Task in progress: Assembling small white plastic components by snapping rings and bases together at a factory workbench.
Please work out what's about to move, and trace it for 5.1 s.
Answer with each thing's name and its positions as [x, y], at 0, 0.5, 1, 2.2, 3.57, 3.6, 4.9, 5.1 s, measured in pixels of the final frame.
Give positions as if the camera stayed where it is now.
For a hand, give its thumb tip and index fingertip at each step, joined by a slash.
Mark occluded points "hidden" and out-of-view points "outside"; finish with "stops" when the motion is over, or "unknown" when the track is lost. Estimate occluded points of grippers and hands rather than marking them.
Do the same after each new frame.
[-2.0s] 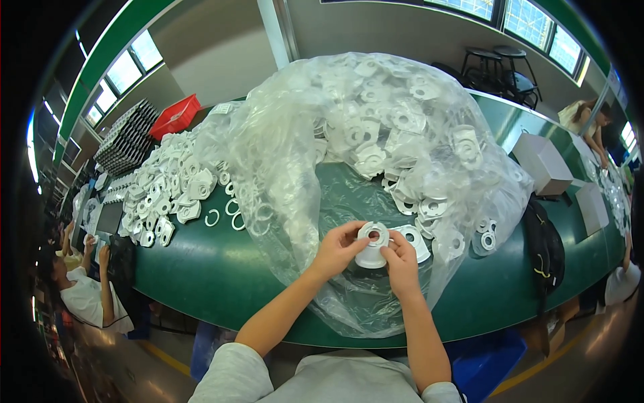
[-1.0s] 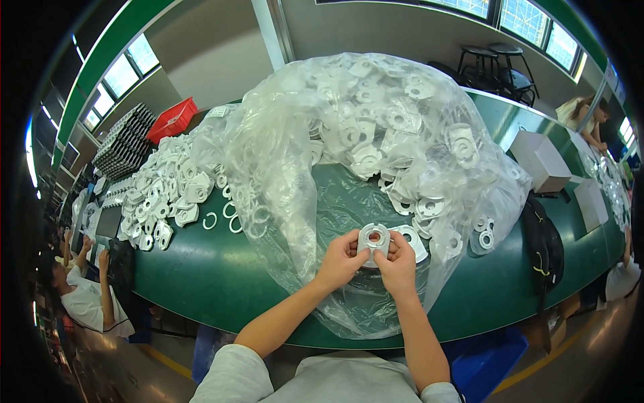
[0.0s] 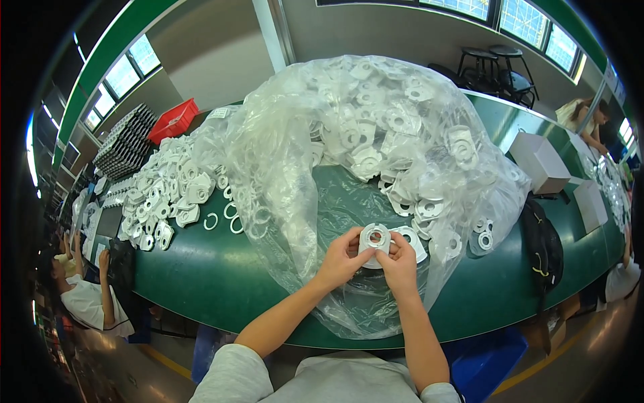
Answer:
white plastic base with ring: [374, 244] [353, 259] [202, 246] hidden hidden hidden hidden hidden
white plastic base plate: [412, 243] [412, 243] [412, 243] hidden [370, 250] [372, 252] [371, 249] [367, 249]
thin white plastic ring: [238, 225] [238, 225] [238, 225] [238, 225] [238, 225] [238, 225] [229, 221] [264, 231]
left hand: [371, 248]/[373, 235] [344, 239]/[344, 250] [175, 242]/[183, 251] [412, 232]/[420, 218] [364, 241]/[378, 224] [366, 247]/[381, 231] [232, 232]/[230, 228] [273, 229]/[273, 224]
right hand: [376, 251]/[378, 233] [360, 261]/[357, 247] [356, 260]/[351, 256] [380, 246]/[391, 226] [380, 238]/[367, 236] [381, 237]/[369, 234] [376, 243]/[367, 240] [374, 242]/[364, 241]

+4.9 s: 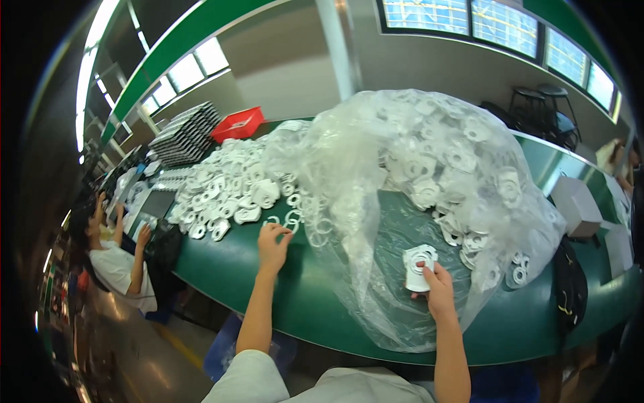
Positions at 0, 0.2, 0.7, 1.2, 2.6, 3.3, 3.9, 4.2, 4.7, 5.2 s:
white plastic base plate: [418, 272] [415, 272] [415, 275] [416, 276] [419, 268] [410, 273] [410, 275] [409, 276] [409, 280] [404, 289]
thin white plastic ring: [291, 226] [329, 239] [416, 263] [415, 263] [421, 260] [412, 262] [412, 265] [410, 267] [410, 268] [404, 278]
round white plastic insert: [420, 262] [417, 262] [415, 263] [415, 264] [420, 260] [411, 263] [411, 266] [409, 268] [409, 270] [402, 280]
left hand: [290, 236]/[289, 233] [334, 240]/[335, 234] [405, 272]/[414, 266] [405, 279]/[416, 272] [406, 288]/[415, 275] [407, 270]/[406, 255] [399, 261]/[403, 257] [398, 262]/[401, 259] [401, 264]/[405, 258] [401, 269]/[402, 267]
right hand: [423, 267]/[416, 263] [422, 266]/[413, 263] [426, 263]/[412, 263] [425, 263]/[412, 263] [421, 267]/[416, 263] [412, 272]/[408, 261] [410, 276]/[410, 263] [408, 278]/[406, 264] [416, 269]/[405, 271] [412, 272]/[406, 282]

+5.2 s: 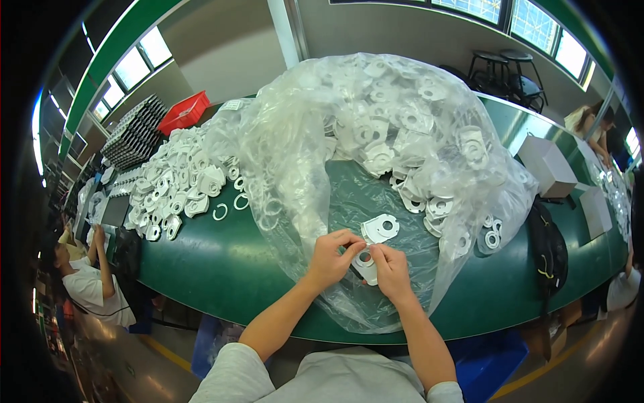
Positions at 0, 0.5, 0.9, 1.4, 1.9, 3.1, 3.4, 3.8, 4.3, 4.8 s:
white plastic base plate: [366, 266] [370, 254] [371, 248] [372, 251] [367, 248] [365, 252] stops
thin white plastic ring: [364, 255] [367, 244] [370, 239] [369, 241] [363, 242] [360, 242] [359, 242] [359, 244] [356, 245] [354, 245]
round white plastic insert: [364, 256] [367, 244] [370, 239] [369, 241] [363, 242] [360, 242] [359, 242] [359, 244] [356, 245] [354, 245]
left hand: [361, 245]/[362, 242] [363, 246]/[368, 228] [365, 250]/[370, 226] [362, 245]/[367, 232] [371, 249]/[367, 235] [355, 239]/[359, 231] [354, 240]/[360, 229] [360, 253]/[362, 231] [362, 250]/[357, 233] [356, 245]/[356, 233]
right hand: [373, 247]/[369, 258] [382, 240]/[369, 246] [376, 249]/[370, 238] [374, 255]/[369, 240] [370, 253]/[369, 236] [367, 256]/[366, 235] stops

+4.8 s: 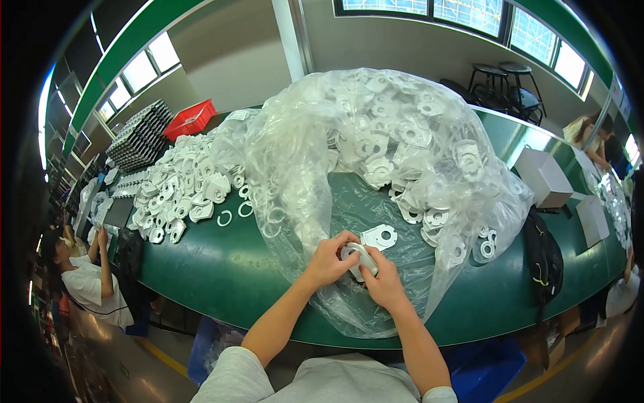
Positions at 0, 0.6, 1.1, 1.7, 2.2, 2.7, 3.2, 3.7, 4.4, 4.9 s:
white plastic base plate: [359, 260] [378, 253] [372, 248] [372, 249] [197, 217] hidden hidden hidden hidden hidden
white plastic base plate: [379, 237] [379, 237] [379, 237] [379, 237] [379, 237] [384, 238] [384, 245] [407, 243] [393, 247] [386, 254]
thin white plastic ring: [353, 254] [363, 246] [371, 239] [370, 242] hidden hidden hidden hidden hidden hidden
round white plastic insert: [353, 254] [363, 246] [371, 239] [370, 242] hidden hidden hidden hidden hidden hidden
round white plastic insert: hidden hidden hidden hidden hidden hidden hidden [464, 260] [388, 221] [384, 236]
left hand: [354, 254]/[355, 242] [358, 259]/[362, 253] [361, 251]/[362, 244] [365, 253]/[366, 247] [192, 218]/[185, 215] [374, 246]/[377, 227] [368, 245]/[369, 232] [452, 264]/[460, 257] [377, 257]/[394, 235] [364, 270]/[390, 241]
right hand: [363, 265]/[362, 247] [381, 257]/[382, 253] [374, 256]/[375, 249] [377, 255]/[375, 251] [370, 257]/[367, 258] [390, 256]/[385, 250] [383, 246]/[385, 243] [399, 239]/[388, 230] [400, 238]/[383, 231] [393, 240]/[379, 238]

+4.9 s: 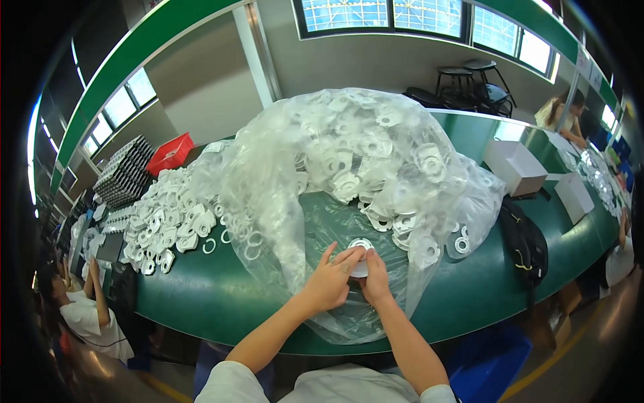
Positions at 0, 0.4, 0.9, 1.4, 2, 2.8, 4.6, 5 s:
white plastic base plate: [359, 262] [359, 264] [357, 264] [358, 263] [354, 268] [347, 282] [354, 270] [352, 278]
thin white plastic ring: [209, 246] [209, 246] [212, 238] [324, 239] [334, 254] [341, 271] [353, 258] [350, 267]
round white plastic insert: [360, 247] [359, 254] [356, 255] [357, 253] [351, 259] [343, 273] [353, 260] [351, 268]
left hand: [344, 281]/[364, 250] [266, 251]/[268, 244] [210, 239]/[207, 238] [327, 228]/[330, 230] [337, 244]/[339, 239] [347, 264]/[348, 259] [346, 254]/[351, 245] [348, 260]/[348, 255]
right hand: [369, 250]/[357, 249] [363, 254]/[353, 253] [364, 252]/[350, 255] [370, 250]/[350, 256] [365, 253]/[344, 261] [351, 264]/[337, 271] [363, 255]/[350, 260] [359, 260]/[348, 272]

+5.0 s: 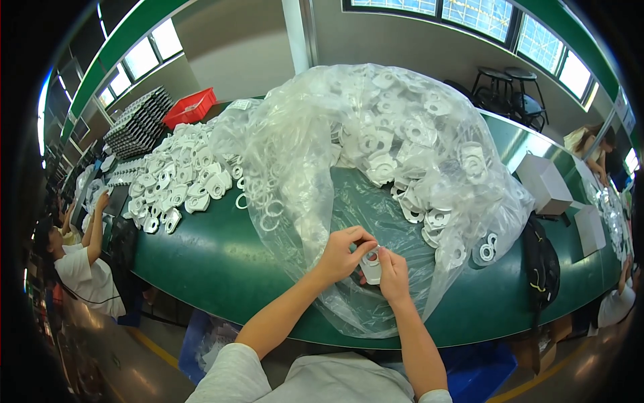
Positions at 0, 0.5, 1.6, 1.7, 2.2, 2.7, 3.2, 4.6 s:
white plastic base plate: hidden hidden hidden hidden [393, 205] [389, 229] [375, 237] [390, 247]
round white plastic insert: hidden hidden hidden hidden [484, 251] [484, 251] [488, 244] [389, 237]
left hand: [372, 247]/[372, 242] [369, 244]/[375, 235] [193, 181]/[185, 165] [247, 185]/[247, 170] [381, 212]/[385, 208] [405, 263]/[418, 259] [474, 257]/[477, 255] [307, 211]/[311, 198]
right hand: [382, 248]/[367, 258] [382, 251]/[368, 248] [371, 250]/[359, 255] [371, 250]/[359, 255] [375, 246]/[366, 242] [398, 239]/[379, 228] [383, 238]/[370, 227] [395, 240]/[383, 241]

